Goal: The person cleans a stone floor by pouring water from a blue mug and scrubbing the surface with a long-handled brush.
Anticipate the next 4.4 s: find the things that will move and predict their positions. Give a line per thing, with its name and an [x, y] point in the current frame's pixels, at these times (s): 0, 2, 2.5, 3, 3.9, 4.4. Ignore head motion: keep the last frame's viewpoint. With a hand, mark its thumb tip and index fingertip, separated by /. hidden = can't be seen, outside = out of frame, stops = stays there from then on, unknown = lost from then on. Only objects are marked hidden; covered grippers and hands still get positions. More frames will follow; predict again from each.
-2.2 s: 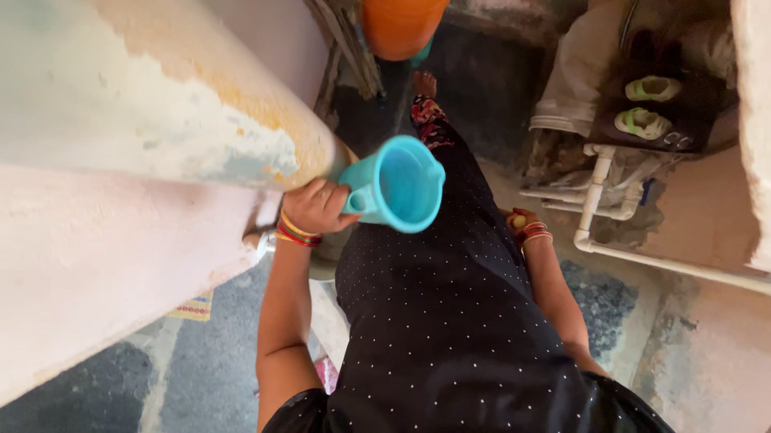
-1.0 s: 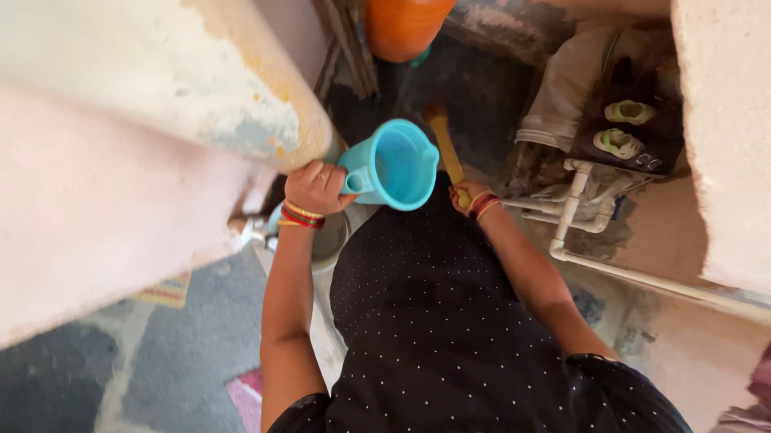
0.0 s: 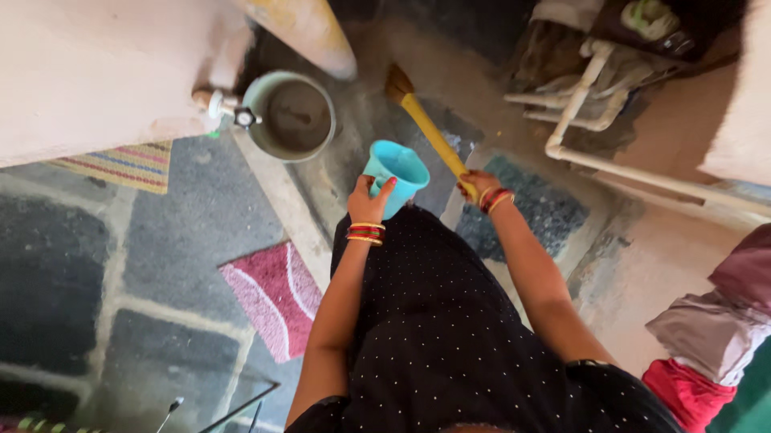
blue plastic mug: [395, 176] [371, 197] [374, 194] [370, 199] [375, 192] [383, 188]
yellow-handled broom: [431, 130] [387, 112] [388, 107] [383, 111] [397, 103] [406, 101]
right hand: [458, 171]/[456, 170] [396, 197]/[397, 201] [397, 195]/[397, 197] [393, 198]/[394, 202] [399, 194]/[400, 197] [405, 190]/[408, 191]

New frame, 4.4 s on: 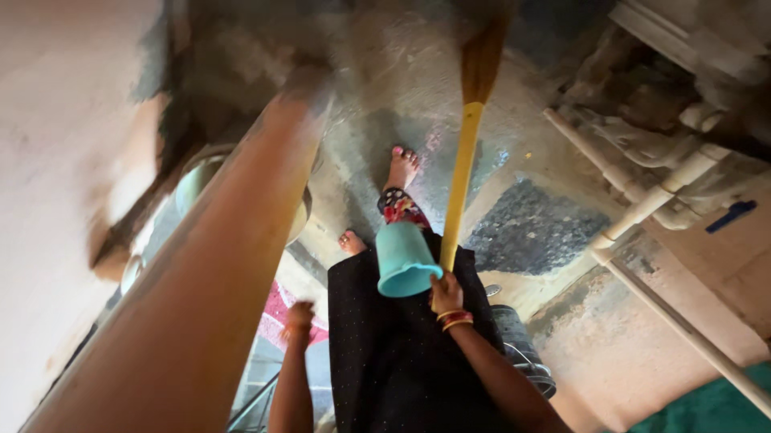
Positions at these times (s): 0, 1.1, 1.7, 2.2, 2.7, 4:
blue plastic mug: [406, 259] [360, 222] [287, 255] [287, 247] [328, 257] [295, 266]
yellow-handled broom: [466, 147] [411, 117] [429, 132] [461, 143] [391, 93] [473, 183]
left hand: [350, 215]/[347, 217] [350, 242]/[335, 226] [287, 267]/[271, 250] [285, 266]/[272, 249] [322, 276]/[312, 260] [287, 285]/[281, 271]
right hand: [430, 272]/[434, 269] [420, 226]/[430, 205] [402, 210]/[403, 209] [445, 208]/[440, 211] [403, 174]/[410, 165] [446, 245]/[453, 238]

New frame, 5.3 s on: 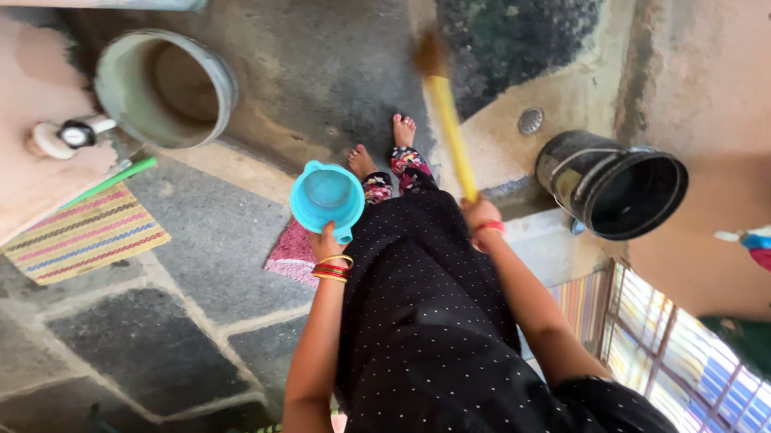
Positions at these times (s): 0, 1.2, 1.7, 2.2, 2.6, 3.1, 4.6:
blue plastic mug: [326, 200] [333, 161] [334, 151] [337, 146] [321, 137] [344, 111] [345, 57]
yellow-handled broom: [448, 123] [404, 88] [545, 98] [401, 46] [549, 70] [422, 106] [420, 173]
left hand: [330, 221]/[321, 213] [332, 186]/[319, 178] [334, 176]/[320, 168] [335, 170]/[321, 161] [320, 162]/[308, 152] [332, 137]/[326, 119] [326, 75]/[321, 55]
right hand: [464, 196]/[473, 194] [453, 160]/[457, 153] [508, 150]/[513, 158] [449, 124]/[450, 109] [510, 129]/[518, 134] [418, 187]/[426, 189] [384, 221]/[387, 226]

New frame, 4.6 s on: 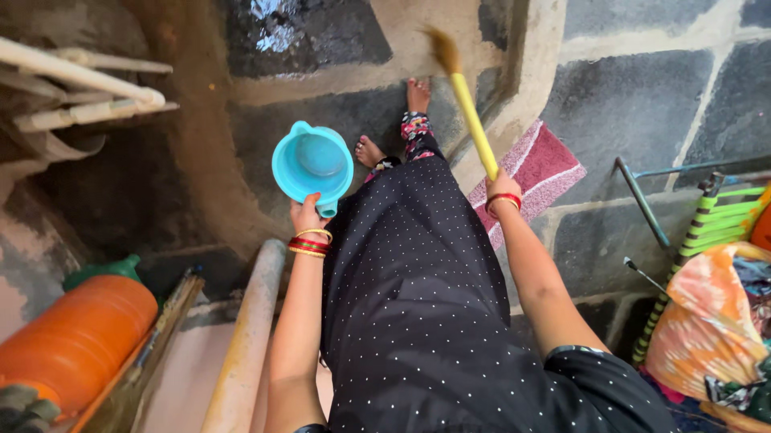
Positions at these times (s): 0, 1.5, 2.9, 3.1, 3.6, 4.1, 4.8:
blue plastic mug: [312, 166] [323, 178] [357, 133] [410, 74] outside outside outside
yellow-handled broom: [466, 106] [449, 53] [437, 106] [460, 110] [454, 117] [458, 107] [473, 119]
left hand: [317, 193]/[306, 183] [321, 201]/[310, 192] [345, 149]/[322, 140] [394, 91]/[377, 85] outside outside [514, 3]/outside
right hand: [486, 176]/[496, 172] [449, 119]/[458, 121] [441, 188]/[450, 184] [445, 189]/[451, 185] [453, 209]/[463, 198] [462, 202]/[470, 194] [475, 188]/[480, 184]

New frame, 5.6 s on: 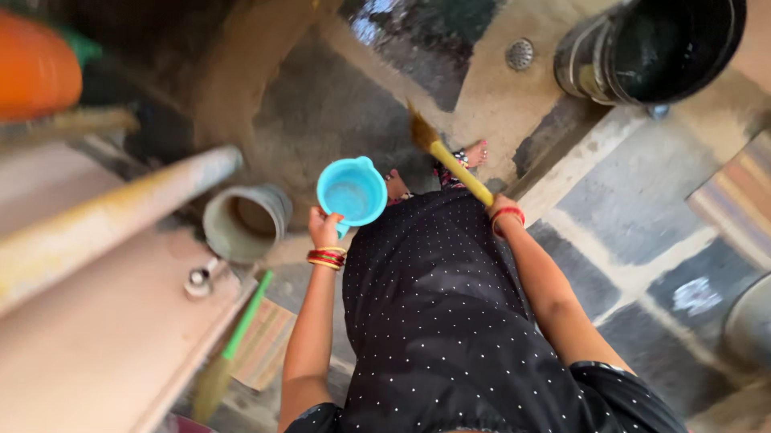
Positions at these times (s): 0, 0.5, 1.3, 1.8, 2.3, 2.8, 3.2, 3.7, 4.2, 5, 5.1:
blue plastic mug: [352, 192] [319, 200] [304, 194] [307, 193] [316, 184] [309, 167] [311, 167] [307, 163] [312, 162] stops
yellow-handled broom: [449, 160] [392, 149] [366, 169] [417, 71] [377, 88] [370, 128] [435, 4] [353, 127] [393, 22] outside outside
left hand: [340, 209]/[331, 208] [325, 209]/[313, 212] [304, 214]/[300, 218] [312, 215]/[310, 221] [321, 209]/[316, 213] [314, 190]/[308, 194] [314, 190]/[308, 196] [310, 186]/[306, 191] [315, 182]/[313, 187] [322, 183]/[320, 188] [322, 180]/[320, 186]
right hand: [490, 199]/[494, 197] [440, 187]/[446, 175] [417, 174]/[426, 172] [460, 125]/[464, 115] [434, 106]/[440, 104] [429, 125]/[434, 127] [462, 49]/[475, 64] [414, 120]/[420, 122] [443, 81]/[453, 79] [464, 8]/[476, 21] [455, 27]/[467, 34]

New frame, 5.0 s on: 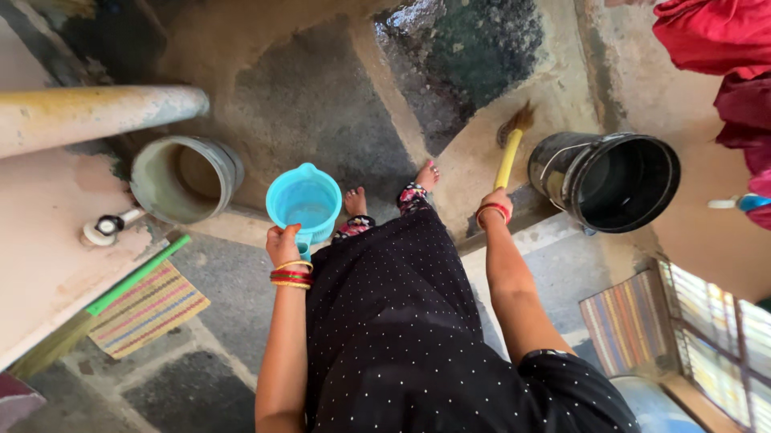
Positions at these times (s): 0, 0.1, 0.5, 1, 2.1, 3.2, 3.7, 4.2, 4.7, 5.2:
blue plastic mug: [304, 204] [304, 199] [314, 193] [312, 195] [287, 212] [279, 222] [291, 215] [299, 198] [311, 194] [315, 198]
yellow-handled broom: [511, 150] [493, 139] [437, 153] [421, 175] [453, 141] [423, 119] [390, 117] [434, 121] [486, 152] [424, 172]
left hand: [296, 224]/[289, 225] [297, 221]/[290, 222] [303, 215]/[295, 215] [300, 213]/[291, 215] [280, 233]/[275, 236] [274, 245]/[269, 248] [283, 236]/[276, 239] [291, 221]/[283, 223] [301, 218]/[292, 221] [304, 219]/[296, 220]
right hand: [496, 184]/[493, 194] [481, 190]/[482, 196] [459, 212]/[462, 205] [462, 234]/[464, 225] [455, 197]/[465, 195] [428, 188]/[439, 186] [428, 172]/[434, 164] [444, 192]/[455, 183] [488, 206]/[495, 219] [467, 231]/[479, 228]

